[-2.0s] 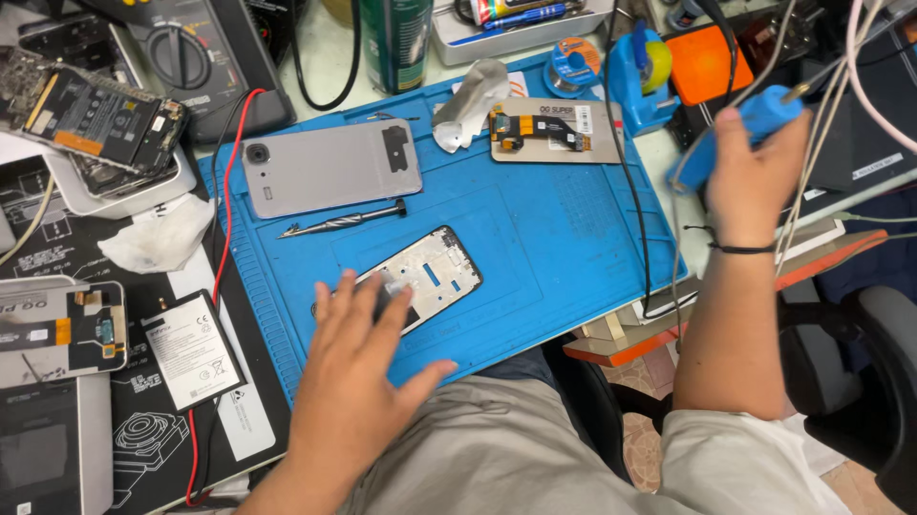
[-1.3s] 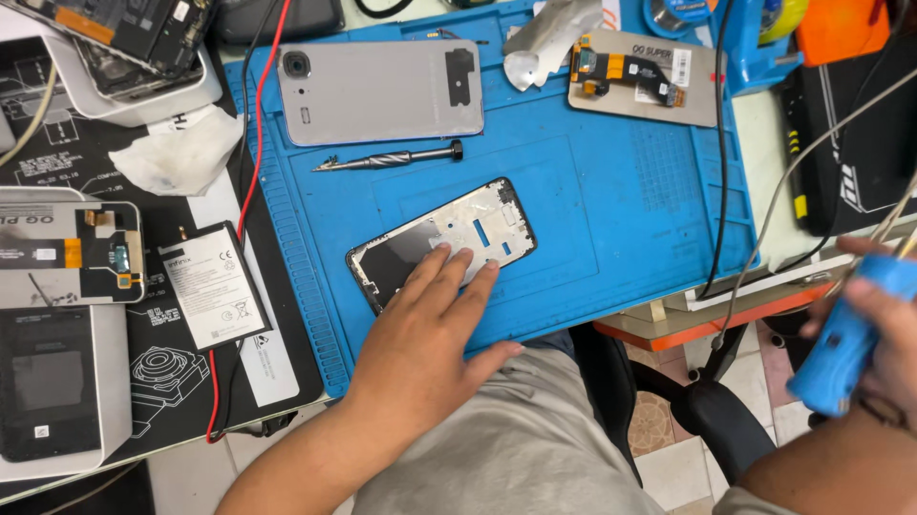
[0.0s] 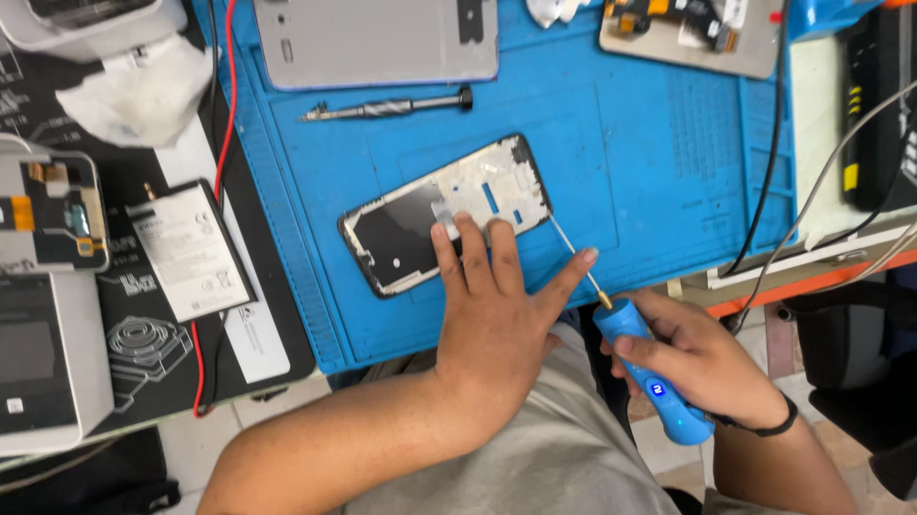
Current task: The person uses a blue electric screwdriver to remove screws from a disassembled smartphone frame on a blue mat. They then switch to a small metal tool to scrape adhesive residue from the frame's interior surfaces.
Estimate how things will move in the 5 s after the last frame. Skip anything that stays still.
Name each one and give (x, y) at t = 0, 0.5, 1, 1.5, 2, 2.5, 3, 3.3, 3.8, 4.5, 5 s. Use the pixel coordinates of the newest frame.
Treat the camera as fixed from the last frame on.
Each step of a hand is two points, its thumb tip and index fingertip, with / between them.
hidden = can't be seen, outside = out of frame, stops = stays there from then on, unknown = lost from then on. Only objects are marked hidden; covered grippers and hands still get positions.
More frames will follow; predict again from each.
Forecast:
blue electric screwdriver: (645, 366) (676, 336) (680, 285) (680, 278) (675, 269) (673, 281) (667, 291) (669, 286) (671, 294) (661, 276) (667, 288)
left hand: (554, 341)/(589, 249) (562, 336)/(568, 238) (560, 304)/(549, 220) (570, 337)/(570, 223) (573, 333)/(566, 219) (577, 328)/(568, 214) (578, 326)/(574, 218) (576, 324)/(573, 217) (578, 317)/(567, 216) stops
right hand: (621, 345)/(600, 314) (645, 335)/(631, 282) (650, 309)/(657, 262) (649, 303)/(660, 259) (639, 294)/(661, 251) (634, 300)/(663, 265) (628, 310)/(654, 274) (635, 305)/(658, 268) (652, 320)/(652, 270) (631, 302)/(650, 271) (637, 314)/(647, 266)

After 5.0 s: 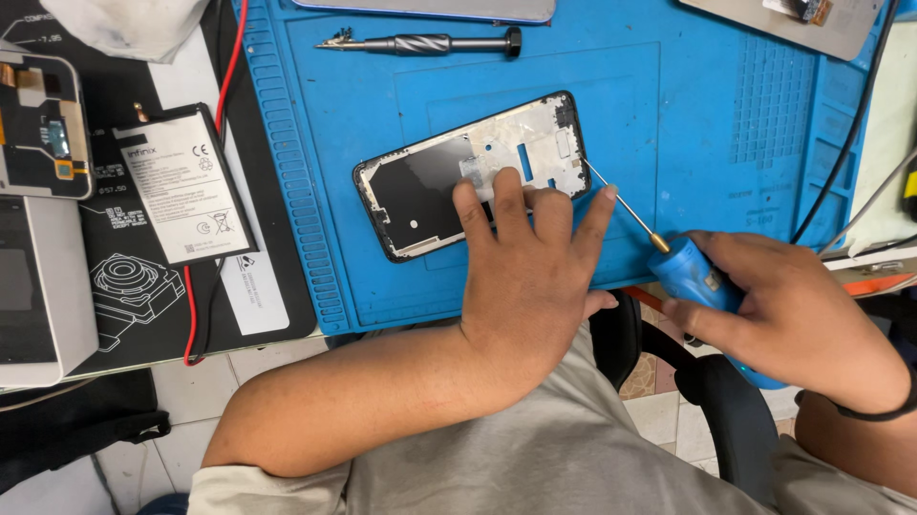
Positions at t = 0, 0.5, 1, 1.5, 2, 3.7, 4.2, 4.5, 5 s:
blue electric screwdriver: (702, 286) (689, 265) (688, 242) (741, 119) (685, 75) hidden hidden hidden (620, 94)
disassembled smartphone frame: (471, 176) (467, 179) (464, 181) (465, 179) (467, 177) (484, 169) (486, 164) (489, 164) (479, 165)
left hand: (607, 310)/(608, 192) (600, 307)/(613, 189) (599, 309)/(615, 189) (603, 311)/(609, 190) (601, 311)/(603, 192) (565, 264)/(592, 197) (568, 271)/(591, 197) (572, 278)/(591, 196) (587, 329)/(581, 213)
right hand: (665, 309)/(681, 259) (656, 289)/(672, 240) (656, 268)/(670, 219) (737, 161)/(718, 71) (702, 101)/(653, 30) unknown

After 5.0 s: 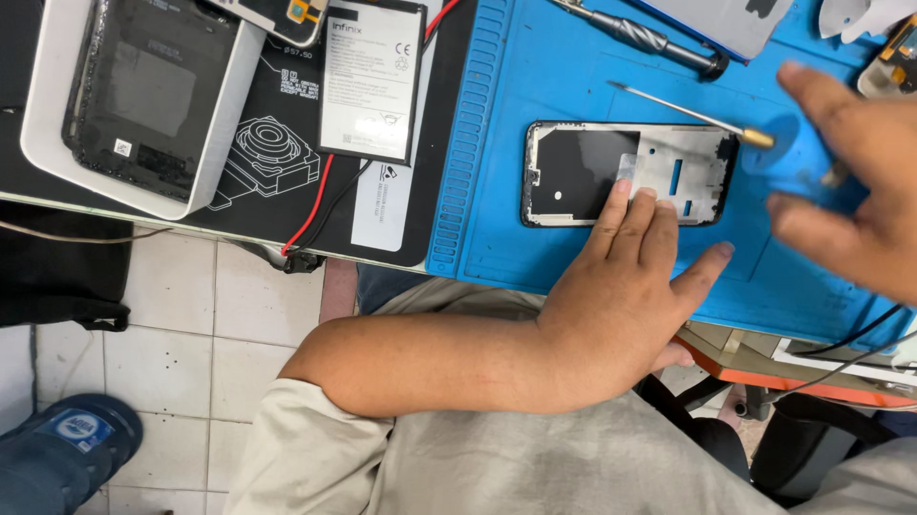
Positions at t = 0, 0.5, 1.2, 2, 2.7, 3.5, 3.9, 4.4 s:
blue electric screwdriver: (802, 157) (679, 398) (565, 390) (625, 407) (597, 407) (584, 395) (639, 368) (713, 338)
disassembled smartphone frame: (629, 175) (651, 188) (653, 187) (684, 192) (681, 193) (673, 194) stops
left hand: (684, 357)/(730, 249) (559, 298)/(575, 188) (530, 240)/(542, 114) (565, 282)/(621, 156) (564, 295)/(632, 176) (558, 303)/(611, 183) (561, 304)/(609, 182) (576, 326)/(609, 185)
right hand: (785, 195)/(792, 73) (668, 395)/(631, 330) (557, 385)/(534, 328) (610, 394)/(584, 349) (580, 382)/(567, 369) (565, 375)/(556, 348) (608, 374)/(614, 352) (678, 361)/(687, 293)

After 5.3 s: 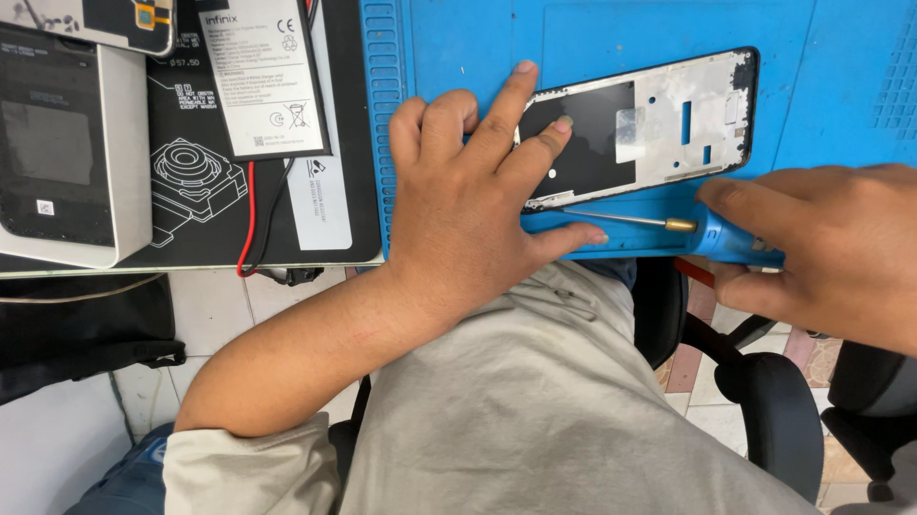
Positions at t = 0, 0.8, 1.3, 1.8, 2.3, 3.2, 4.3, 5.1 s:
blue electric screwdriver: (734, 240) (727, 210) (765, 215) (776, 196) (788, 201) (709, 227) stops
disassembled smartphone frame: (633, 130) (635, 133) (640, 131) (629, 136) (627, 138) (622, 141) stops
left hand: (595, 243)/(561, 125) (597, 240)/(561, 127) (588, 225)/(562, 130) (588, 228)/(558, 130) (584, 220)/(556, 134) (582, 255)/(549, 136) (578, 242)/(549, 138) (575, 242)/(549, 141)
right hand: (725, 271)/(717, 189) (742, 225)/(707, 158) (772, 237)/(733, 172) (780, 217)/(750, 156) (786, 228)/(760, 156) (722, 241)/(682, 182) (717, 237)/(687, 169) (705, 240)/(687, 178)

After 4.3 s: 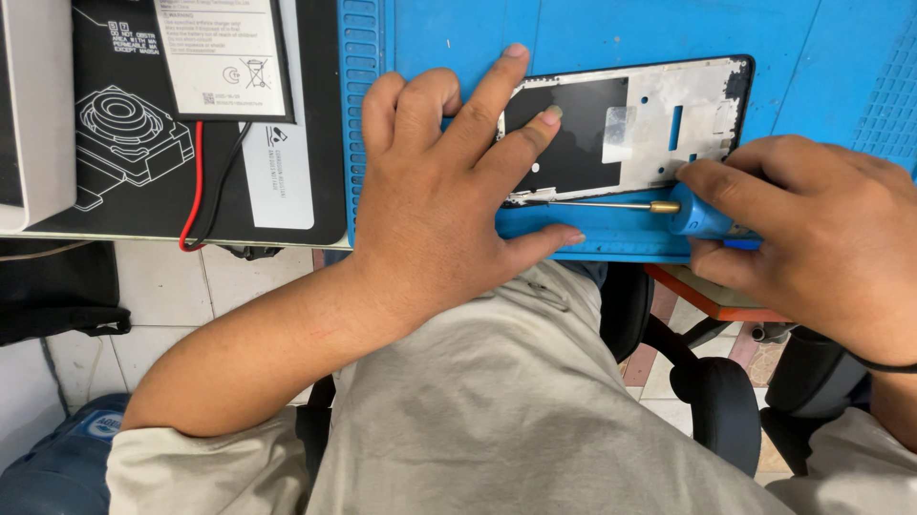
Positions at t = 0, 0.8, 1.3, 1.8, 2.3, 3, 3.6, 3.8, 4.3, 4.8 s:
blue electric screwdriver: (708, 217) (705, 223) (761, 225) (762, 211) (768, 209) (767, 204) (772, 199) (767, 191) (730, 149) (783, 164)
disassembled smartphone frame: (623, 132) (623, 132) (622, 135) (613, 125) (617, 123) (616, 124) (614, 121) (612, 118) (599, 90) (592, 101)
left hand: (569, 238)/(548, 122) (567, 238)/(547, 125) (555, 237)/(564, 143) (532, 224)/(535, 190) (558, 220)/(552, 189) (541, 241)/(505, 216) (556, 222)/(597, 209) (484, 220)/(495, 212) (527, 259)/(531, 234) (464, 170)/(450, 170)
right hand: (713, 241)/(689, 166) (700, 243)/(688, 176) (722, 229)/(732, 172) (727, 223)/(746, 159) (733, 222)/(750, 160) (730, 218)/(753, 151) (739, 213)/(761, 145) (724, 203)/(759, 141) (656, 164)/(741, 93) (690, 198)/(768, 104)

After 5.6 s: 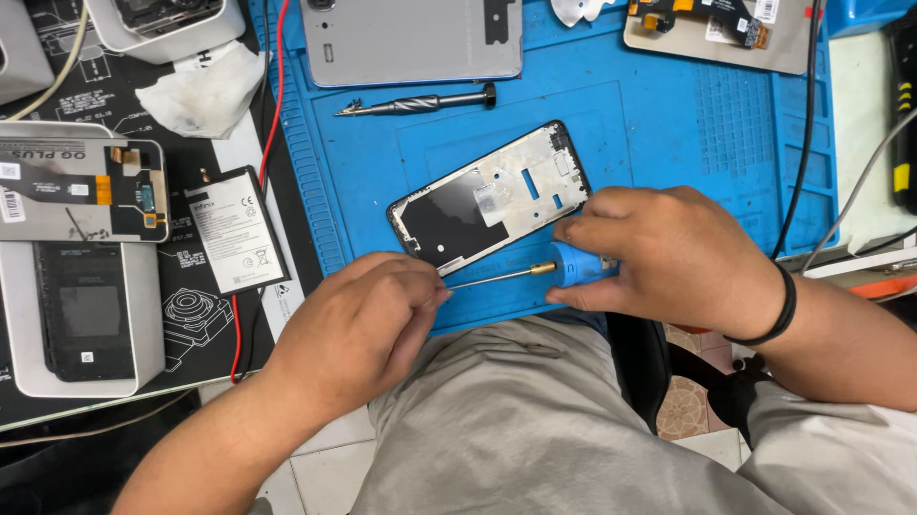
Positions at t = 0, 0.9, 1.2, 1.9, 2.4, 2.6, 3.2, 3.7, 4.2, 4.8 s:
blue electric screwdriver: (585, 265) (690, 209) (671, 227) (595, 298) (458, 408) (395, 362) (344, 498) (242, 473) outside outside
left hand: (443, 301)/(424, 290) (267, 374)/(241, 380) (200, 401)/(193, 405) (294, 473)/(290, 451) (442, 322)/(469, 268) (436, 340)/(454, 311) (400, 482)/(409, 440) (276, 448)/(284, 423) outside outside
right hand: (556, 303)/(560, 241) (642, 242)/(665, 190) (684, 207)/(698, 172) (563, 318)/(557, 256) (484, 389)/(465, 274) (498, 346)/(488, 261) (538, 458)/(519, 442) (527, 311)/(539, 299) (364, 478)/(394, 455) (333, 345)/(322, 331)

